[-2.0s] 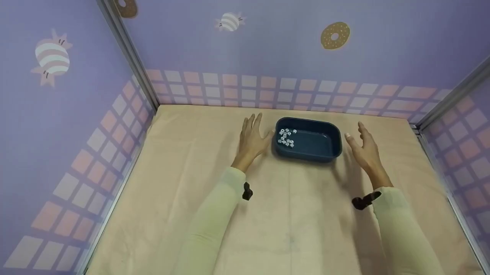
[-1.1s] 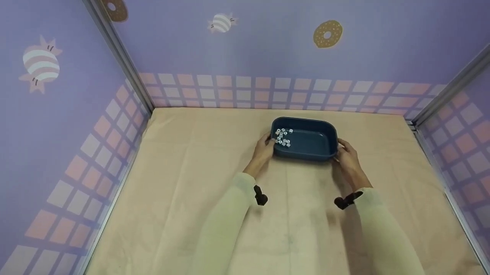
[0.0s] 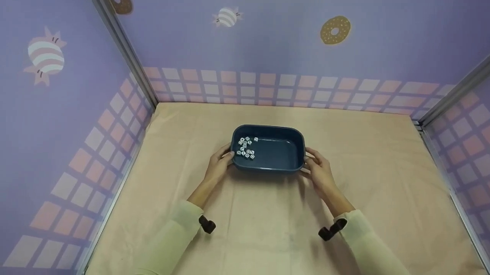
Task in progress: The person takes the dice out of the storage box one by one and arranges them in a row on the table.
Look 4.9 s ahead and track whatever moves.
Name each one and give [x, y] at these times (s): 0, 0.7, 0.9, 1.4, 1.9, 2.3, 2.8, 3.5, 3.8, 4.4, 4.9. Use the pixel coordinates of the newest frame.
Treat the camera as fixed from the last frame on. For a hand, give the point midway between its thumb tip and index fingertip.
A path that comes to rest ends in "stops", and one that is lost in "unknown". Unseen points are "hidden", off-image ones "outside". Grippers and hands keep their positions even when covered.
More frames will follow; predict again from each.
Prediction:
dark blue storage box: [268, 148] [261, 159] stops
small white die: [256, 139] [256, 139] [256, 139] [256, 139] [256, 139] [256, 139] [256, 139] [256, 139] [245, 151] [246, 153] [280, 151]
left hand: [231, 144] [224, 154] [224, 155] [224, 155] [223, 152] [219, 138] [228, 140] stops
right hand: [302, 149] [294, 160] [293, 160] [293, 160] [295, 157] [280, 141] [253, 142] [246, 147] [245, 150] [247, 149] [281, 146]

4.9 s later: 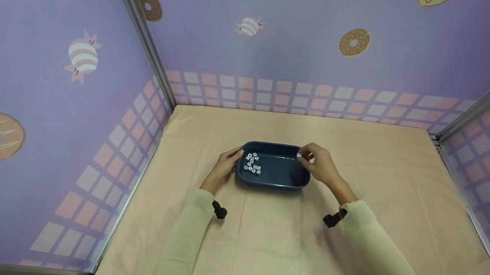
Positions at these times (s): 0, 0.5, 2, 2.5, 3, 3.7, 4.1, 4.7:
small white die: [299, 155] [315, 167] [311, 177] stops
right hand: [296, 153] [313, 165] [309, 174] [295, 153] [259, 155] [255, 164] stops

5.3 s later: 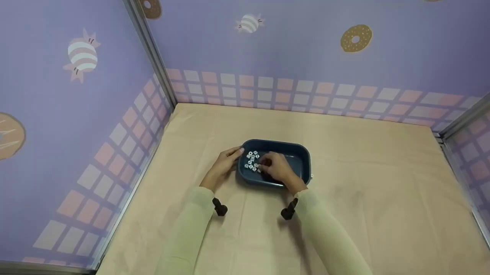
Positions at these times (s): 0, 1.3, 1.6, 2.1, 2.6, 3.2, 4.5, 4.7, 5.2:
small white die: [259, 166] [264, 164] [268, 163] [314, 157] [315, 175] stops
right hand: [256, 162] [260, 162] [265, 160] [309, 155] [313, 173] [311, 173] [306, 157] [286, 158] [257, 162]

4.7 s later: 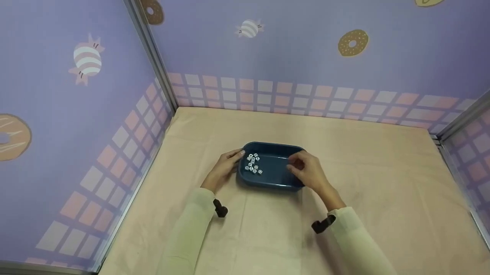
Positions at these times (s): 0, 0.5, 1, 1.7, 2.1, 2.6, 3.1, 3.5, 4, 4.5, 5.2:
small white die: [260, 172] [260, 172] [260, 171] [261, 170] [275, 166] [310, 163] [320, 176] stops
right hand: [286, 160] [257, 164] [256, 168] [258, 167] [272, 164] [307, 161] [317, 174] [316, 176] [314, 176] [313, 176] [293, 150]

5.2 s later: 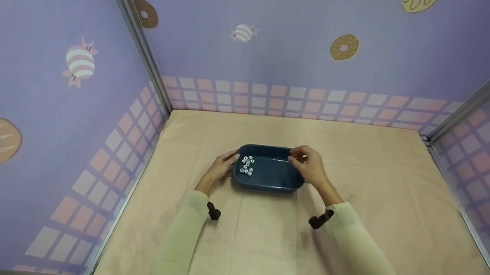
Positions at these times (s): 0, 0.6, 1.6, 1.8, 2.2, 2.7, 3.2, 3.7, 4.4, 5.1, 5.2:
small white die: [251, 170] [251, 170] [252, 171] [252, 171] [253, 171] [252, 170] [262, 163] [306, 163] [316, 180] stops
right hand: [288, 152] [253, 159] [248, 168] [249, 168] [250, 168] [249, 167] [259, 162] [302, 161] [314, 178] stops

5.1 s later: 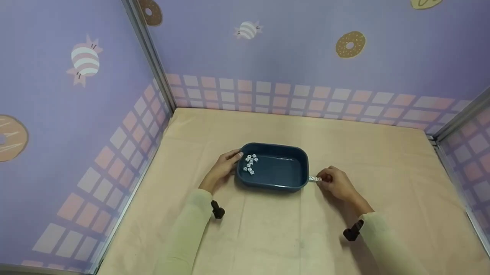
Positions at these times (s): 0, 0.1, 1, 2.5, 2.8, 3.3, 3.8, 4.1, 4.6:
small white die: [252, 173] [252, 173] [252, 173] [252, 172] [252, 172] [267, 166] [312, 162] [325, 173] [323, 179]
right hand: [314, 177] [315, 177] [284, 160] [248, 168] [248, 169] [264, 164] [308, 160] [321, 171] [321, 177]

